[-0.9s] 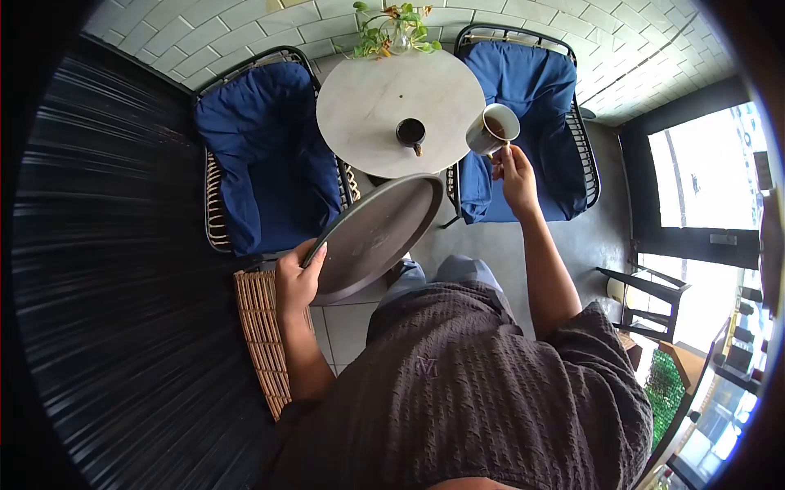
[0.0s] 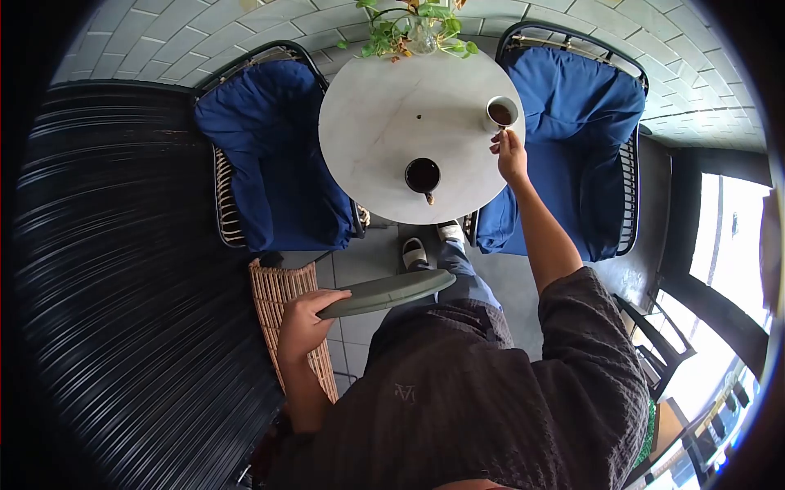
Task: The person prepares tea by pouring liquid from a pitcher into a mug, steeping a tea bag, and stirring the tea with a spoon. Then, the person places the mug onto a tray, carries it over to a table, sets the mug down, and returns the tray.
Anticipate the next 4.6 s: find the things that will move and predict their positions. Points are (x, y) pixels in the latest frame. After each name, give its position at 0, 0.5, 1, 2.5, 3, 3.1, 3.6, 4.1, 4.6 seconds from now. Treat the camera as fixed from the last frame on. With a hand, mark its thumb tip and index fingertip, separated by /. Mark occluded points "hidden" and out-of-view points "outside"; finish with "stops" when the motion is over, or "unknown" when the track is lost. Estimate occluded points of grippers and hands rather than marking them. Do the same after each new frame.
round dark serving tray: (386, 293) (391, 290) (391, 325) outside outside outside outside outside outside
left hand: (334, 314)/(346, 293) (345, 307)/(349, 290) (310, 343)/(313, 329) outside outside outside outside outside outside
right hand: (503, 132)/(496, 137) (498, 125)/(492, 130) (499, 213)/(501, 218) outside outside outside outside outside outside

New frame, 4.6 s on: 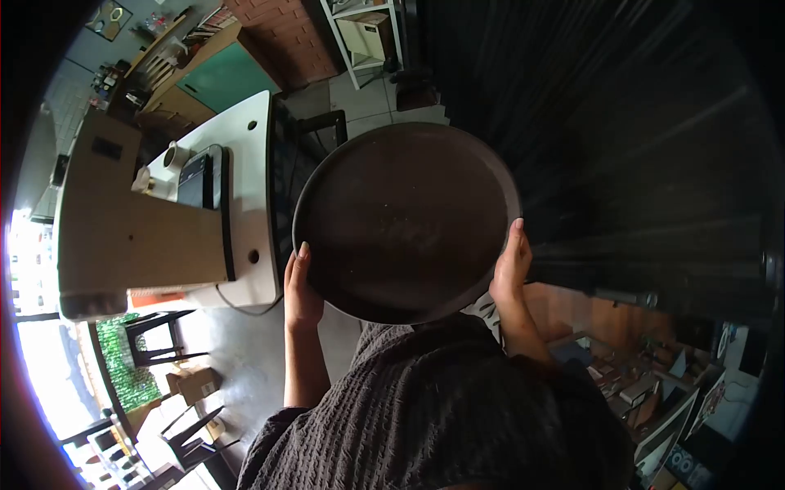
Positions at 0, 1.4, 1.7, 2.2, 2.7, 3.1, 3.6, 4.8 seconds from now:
round dark serving tray: (407, 223) outside outside outside outside (225, 7) (189, 54) (212, 39)
left hand: (299, 248)/(316, 237) (304, 4)/(310, 8) (292, 5)/(299, 9) (257, 12)/(264, 15) (230, 12)/(236, 15) (200, 24)/(204, 27) (165, 73)/(168, 78) (192, 46)/(197, 49)
right hand: (521, 221)/(502, 230) outside outside outside outside outside (208, 33)/(213, 33) (234, 28)/(237, 27)

